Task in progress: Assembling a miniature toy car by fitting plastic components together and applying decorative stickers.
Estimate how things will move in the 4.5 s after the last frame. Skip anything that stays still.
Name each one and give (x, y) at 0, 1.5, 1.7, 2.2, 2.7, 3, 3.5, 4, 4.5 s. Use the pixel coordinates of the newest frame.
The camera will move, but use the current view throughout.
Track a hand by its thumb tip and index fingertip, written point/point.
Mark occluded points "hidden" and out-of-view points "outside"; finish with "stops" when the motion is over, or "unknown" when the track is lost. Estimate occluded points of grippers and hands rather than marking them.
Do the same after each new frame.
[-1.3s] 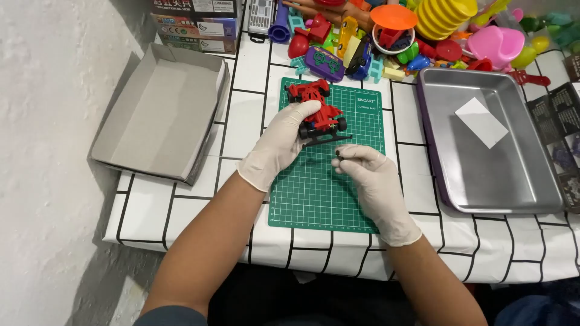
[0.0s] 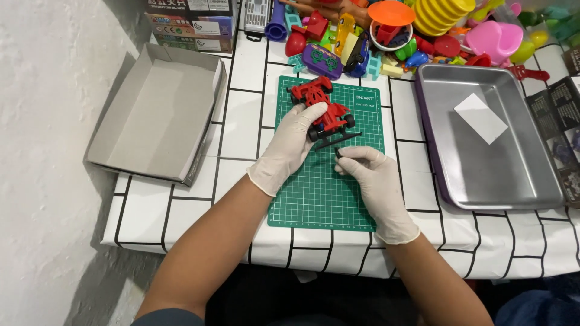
red toy race car: (322, 109) (325, 118) (325, 121) (324, 120) (331, 119) (331, 116) (325, 112) stops
left hand: (329, 102)/(322, 98) (341, 107)/(332, 108) (342, 108)/(333, 109) (340, 109)/(332, 110) (344, 111)/(337, 111) (346, 111)/(337, 108) (341, 105)/(332, 100) (341, 108)/(332, 102) (335, 106)/(327, 102)
right hand: (339, 161)/(341, 153) (339, 148)/(343, 146) (340, 136)/(341, 137) (343, 137)/(337, 139) (343, 143)/(335, 144) (344, 143)/(334, 144) (344, 149)/(348, 140) (344, 144)/(331, 141) (345, 144)/(328, 137)

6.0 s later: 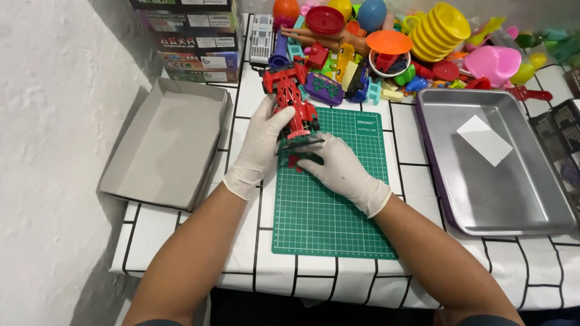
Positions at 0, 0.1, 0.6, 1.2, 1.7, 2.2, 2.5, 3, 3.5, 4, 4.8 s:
red toy race car: (291, 102) (293, 102) (310, 124) (332, 145) (334, 147) (333, 147) (333, 146) (327, 141) (295, 112) (277, 102) (286, 106)
small red guide roller: hidden hidden (336, 133) (368, 117) (367, 116) (364, 116) (365, 117) (357, 107) (315, 71) (288, 55) (298, 60)
left hand: (299, 107)/(290, 86) (301, 108)/(290, 82) (319, 133)/(307, 101) (336, 160)/(329, 125) (340, 162)/(335, 127) (338, 161)/(335, 126) (338, 160)/(334, 125) (331, 152)/(326, 118) (305, 121)/(296, 94) (284, 104)/(275, 85) (295, 111)/(286, 89)
right hand: (297, 162)/(292, 152) (293, 160)/(291, 147) (334, 135)/(336, 124) (364, 121)/(369, 106) (366, 119)/(365, 106) (363, 118)/(363, 105) (363, 118)/(364, 105) (359, 123)/(369, 95) (333, 137)/(327, 129) (302, 144)/(297, 138) (324, 120)/(321, 117)

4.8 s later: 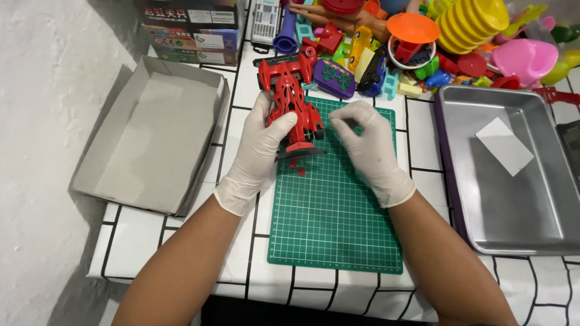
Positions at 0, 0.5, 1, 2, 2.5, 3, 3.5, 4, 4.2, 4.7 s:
red toy race car: (291, 105) (343, 151) (345, 162) (347, 159) (347, 160) (347, 159) (348, 161) (343, 157) (344, 159) (346, 163)
small red guide roller: (309, 52) (371, 105) (374, 115) (376, 117) (375, 116) (373, 116) (371, 114) (369, 112) (370, 114) (372, 117)
left hand: (302, 112)/(292, 84) (353, 172)/(345, 131) (357, 186)/(353, 148) (358, 186)/(358, 147) (359, 188)/(357, 146) (361, 187)/(360, 144) (354, 188)/(354, 143) (354, 181)/(354, 144) (356, 183)/(356, 145) (356, 188)/(358, 153)
right hand: (332, 120)/(329, 117) (388, 108)/(391, 106) (382, 112)/(384, 111) (380, 113)/(383, 112) (381, 114)/(383, 115) (378, 113)/(379, 117) (381, 115)/(381, 119) (388, 114)/(389, 112) (378, 115)/(378, 113) (378, 115)/(379, 118)

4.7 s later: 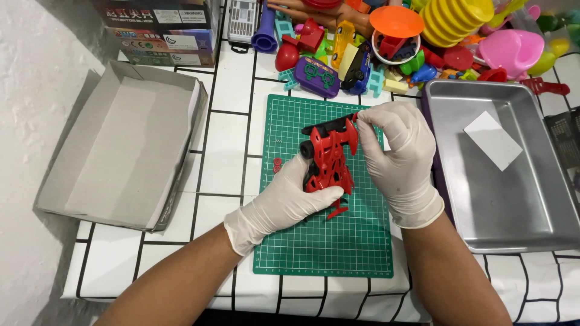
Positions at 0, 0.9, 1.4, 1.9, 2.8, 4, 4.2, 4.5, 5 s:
red toy race car: (329, 166) (260, 108) (245, 100) (271, 114) (323, 202) (319, 207) stops
small red guide roller: (354, 117) (260, 52) (239, 48) (278, 61) (369, 187) (359, 193) stops
small red guide roller: hidden (283, 179) (280, 178) (322, 138) (332, 152) (327, 158) (329, 158) (329, 160) (325, 156)
left hand: (340, 192)/(341, 154) (278, 113)/(269, 87) (260, 107)/(246, 82) (286, 123)/(278, 92) (322, 223)/(342, 187) (318, 231)/(336, 190) (319, 232)/(335, 188) (319, 234)/(335, 189) (316, 219)/(337, 201)
right hand: (358, 115)/(360, 119) (340, 119)/(349, 117) (285, 178)/(286, 171) (323, 140)/(323, 132) (335, 156)/(329, 143) (334, 160)/(325, 152) (339, 160)/(328, 152) (338, 162)/(327, 153) (345, 162)/(346, 158)

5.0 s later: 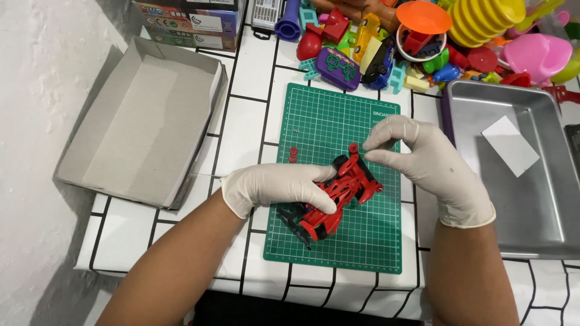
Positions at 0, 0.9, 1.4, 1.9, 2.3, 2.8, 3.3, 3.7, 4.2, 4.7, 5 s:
red toy race car: (337, 197) (341, 210) (342, 209) (340, 203) (336, 183) stops
small red guide roller: (379, 187) (388, 211) (389, 207) (387, 199) (376, 166) (374, 164) hidden hidden hidden hidden hidden
small red guide roller: (353, 148) (360, 163) (361, 160) (358, 154) (343, 131) stops
left hand: (336, 210)/(354, 195) (331, 235)/(360, 203) (331, 229)/(357, 199) (333, 225)/(356, 195) (342, 206)/(351, 175) (352, 207)/(354, 172) (353, 203)/(351, 167) (352, 206)/(347, 167) stops
right hand: (366, 157)/(368, 153) (306, 133)/(300, 127) (301, 133)/(300, 132) (322, 120)/(322, 117) (363, 120)/(364, 116) (349, 128)/(349, 125) (349, 130)/(348, 130) (348, 129)/(349, 130) (346, 131)/(351, 131) stops

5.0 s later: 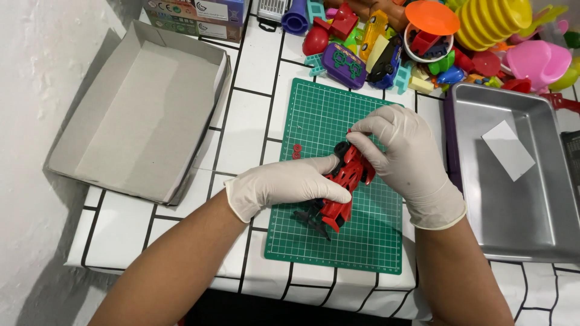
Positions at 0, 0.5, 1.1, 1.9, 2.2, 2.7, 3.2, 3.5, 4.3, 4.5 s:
red toy race car: (344, 183) (346, 182) (340, 170) (279, 84) (281, 86) (275, 81) (286, 87) (286, 88) (263, 79) (263, 77)
small red guide roller: hidden hidden (379, 148) (286, 30) (289, 28) (280, 27) (295, 31) (294, 32) (263, 23) (263, 22)
small red guide roller: (349, 132) (350, 134) (345, 116) (231, 50) (232, 49) (226, 50) (238, 51) (238, 52) (212, 50) (213, 50)
small red guide roller: (297, 148) (297, 148) (297, 149) (296, 151) (313, 141) (344, 122) (333, 131) (333, 132) (320, 111) (320, 110)
left hand: (360, 208)/(352, 168) (358, 209)/(356, 170) (352, 192)/(357, 156) (292, 90)/(282, 60) (297, 92)/(285, 61) (293, 86)/(281, 59) (302, 93)/(291, 66) (302, 93)/(290, 65) (281, 81)/(265, 54) (278, 80)/(262, 53)
right hand: (348, 131)/(355, 131) (357, 132)/(356, 130) (386, 108)/(383, 98) (299, 154)/(291, 145) (301, 158)/(298, 151) (336, 128)/(339, 111) (331, 137)/(331, 120) (330, 138)/(331, 122) (306, 130)/(298, 127) (304, 129)/(297, 126)

